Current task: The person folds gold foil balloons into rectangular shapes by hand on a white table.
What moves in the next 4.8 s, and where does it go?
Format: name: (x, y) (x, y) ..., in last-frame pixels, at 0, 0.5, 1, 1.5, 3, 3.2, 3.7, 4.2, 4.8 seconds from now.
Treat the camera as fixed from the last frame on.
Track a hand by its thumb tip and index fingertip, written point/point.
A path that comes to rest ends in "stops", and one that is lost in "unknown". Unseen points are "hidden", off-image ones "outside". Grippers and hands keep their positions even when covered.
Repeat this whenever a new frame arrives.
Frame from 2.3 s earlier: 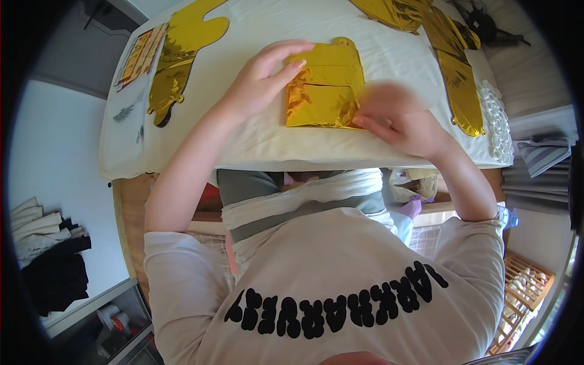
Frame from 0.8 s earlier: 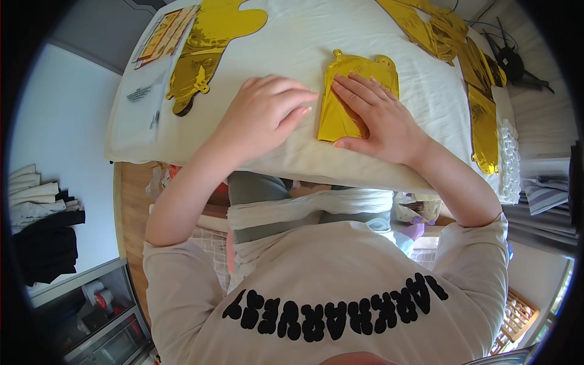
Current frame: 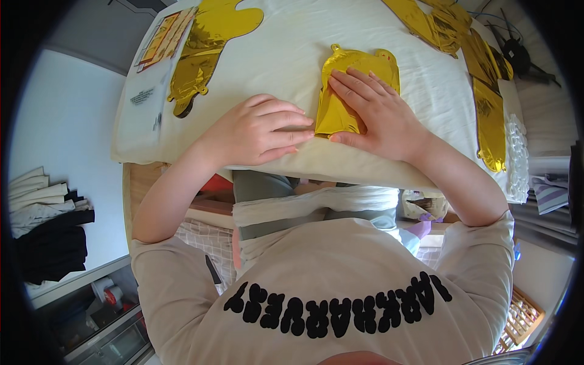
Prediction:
left hand: (290, 147)/(307, 135) (287, 151)/(308, 138) (296, 170)/(312, 140) (340, 112)/(327, 112) (372, 139)/(369, 82) stops
right hand: (335, 136)/(334, 78) (335, 135)/(335, 79) (335, 134)/(334, 78) (348, 100)/(336, 69) (409, 105)/(401, 93) (410, 104)/(403, 90) (407, 105)/(397, 90) (392, 130)/(394, 91) (391, 154)/(396, 87)

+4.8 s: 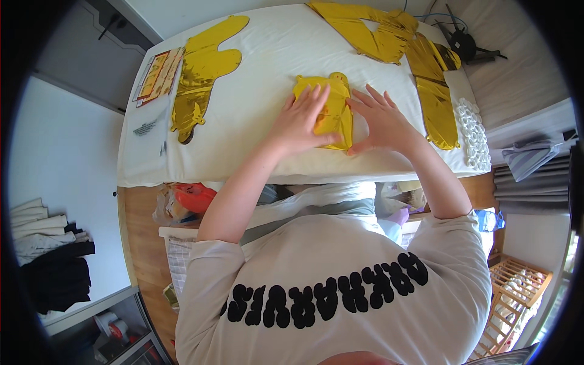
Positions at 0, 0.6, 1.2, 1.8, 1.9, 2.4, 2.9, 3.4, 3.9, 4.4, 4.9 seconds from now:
gold foil balloon: (324, 112) (320, 112) (324, 138) (327, 142) (326, 142) (327, 155) (314, 146) (320, 147) stops
left hand: (337, 144)/(323, 91) (293, 175)/(300, 142) (299, 173)/(313, 160) (310, 175)/(327, 162) (310, 175)/(327, 161) (305, 188)/(321, 175) (293, 111)/(284, 86) (326, 136)/(328, 99) stops
right hand: (353, 153)/(350, 99) (351, 162)/(346, 146) (357, 181)/(351, 177) (343, 188)/(334, 180) (343, 187)/(334, 179) (353, 172)/(352, 165) (332, 127)/(335, 97) (335, 115)/(338, 90) (335, 114)/(331, 87) (346, 126)/(336, 116) (345, 132)/(335, 125)

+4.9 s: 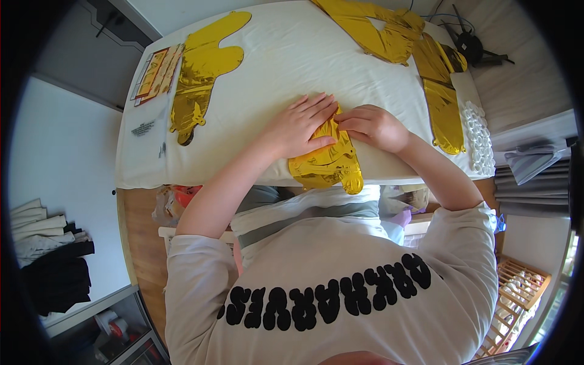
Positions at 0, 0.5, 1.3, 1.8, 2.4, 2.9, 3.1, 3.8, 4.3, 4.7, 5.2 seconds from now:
left hand: (334, 142)/(333, 103) (334, 142)/(333, 103) (333, 141)/(334, 102) (332, 142)/(332, 102) (328, 131)/(337, 104) (329, 148)/(338, 104) (329, 153)/(339, 103) (322, 165)/(338, 102) (327, 138)/(338, 100) (329, 137)/(336, 97) (333, 143)/(333, 96)
right hand: (352, 134)/(342, 127) (346, 126)/(338, 118) (352, 140)/(342, 130) (350, 139)/(342, 131) (351, 143)/(340, 133) (352, 149)/(343, 140) (353, 151)/(345, 143) (354, 158)/(345, 145) (349, 148)/(345, 137) (354, 145)/(344, 134) (347, 111)/(339, 102)

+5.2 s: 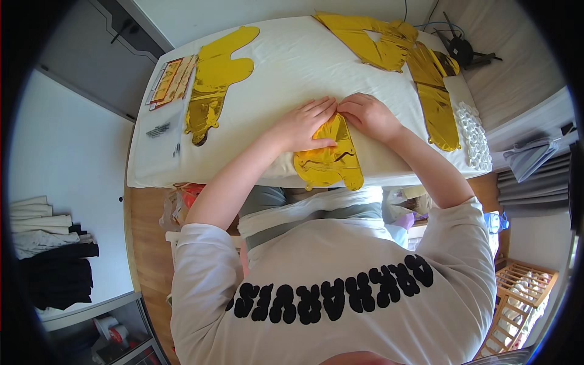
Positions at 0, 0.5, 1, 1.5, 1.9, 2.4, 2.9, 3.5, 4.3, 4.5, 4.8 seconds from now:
left hand: (335, 145)/(333, 103) (335, 146)/(333, 100) (334, 146)/(335, 110) stops
right hand: (347, 116)/(339, 107) (349, 113)/(342, 107) (346, 114)/(339, 106) (345, 113)/(341, 107) (352, 119)/(346, 113) (356, 126)/(347, 117) (359, 141)/(343, 129) (347, 139)/(340, 133) (347, 139)/(342, 133) (348, 141)/(345, 135) (349, 141)/(346, 136)

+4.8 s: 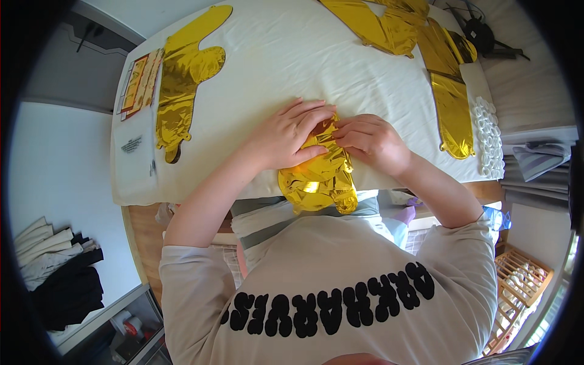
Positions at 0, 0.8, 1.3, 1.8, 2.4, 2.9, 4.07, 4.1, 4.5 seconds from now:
left hand: (323, 149)/(330, 112) (326, 161)/(334, 118) (325, 169)/(336, 114) (325, 167)/(336, 113) (321, 150)/(333, 113) (303, 204)/(306, 178) (293, 172)/(292, 146) (292, 172)/(293, 147) (289, 149)/(286, 131)
right hand: (346, 146)/(343, 142) (352, 163)/(341, 151) (357, 165)/(344, 155) (355, 168)/(343, 158) (341, 160)/(341, 151) (343, 158)/(340, 151) (327, 146)/(333, 140) (327, 145)/(332, 140) (348, 157)/(345, 149)

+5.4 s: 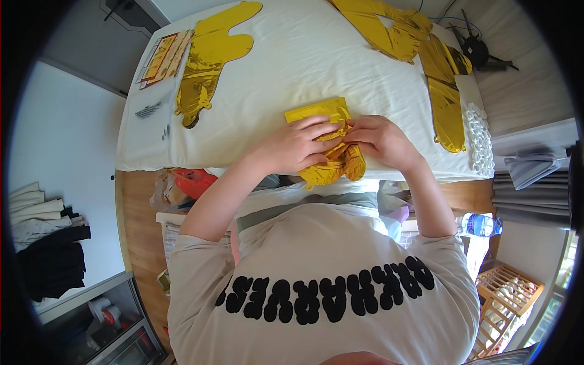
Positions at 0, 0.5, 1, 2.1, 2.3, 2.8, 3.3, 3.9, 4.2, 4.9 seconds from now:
gold foil balloon: (325, 140) (323, 137) (322, 135) (324, 138) (327, 139) (331, 143) (333, 131) (332, 130) (329, 130) (323, 128)
left hand: (324, 161)/(339, 141) (323, 153)/(337, 130) (306, 146)/(315, 115) (322, 152)/(317, 120) (325, 143)/(318, 115) (333, 141)/(349, 117) (334, 128)/(334, 99) (332, 124)/(331, 97) (324, 115)/(327, 89) (326, 169)/(326, 139)
right hand: (358, 147)/(350, 139) (357, 147)/(349, 137) (344, 129)/(345, 123) (347, 145)/(348, 133) (345, 145)/(350, 132) (345, 152)/(349, 131) (353, 163)/(344, 153) (349, 141)/(342, 130) (344, 125)/(342, 118) (337, 118)/(335, 108)

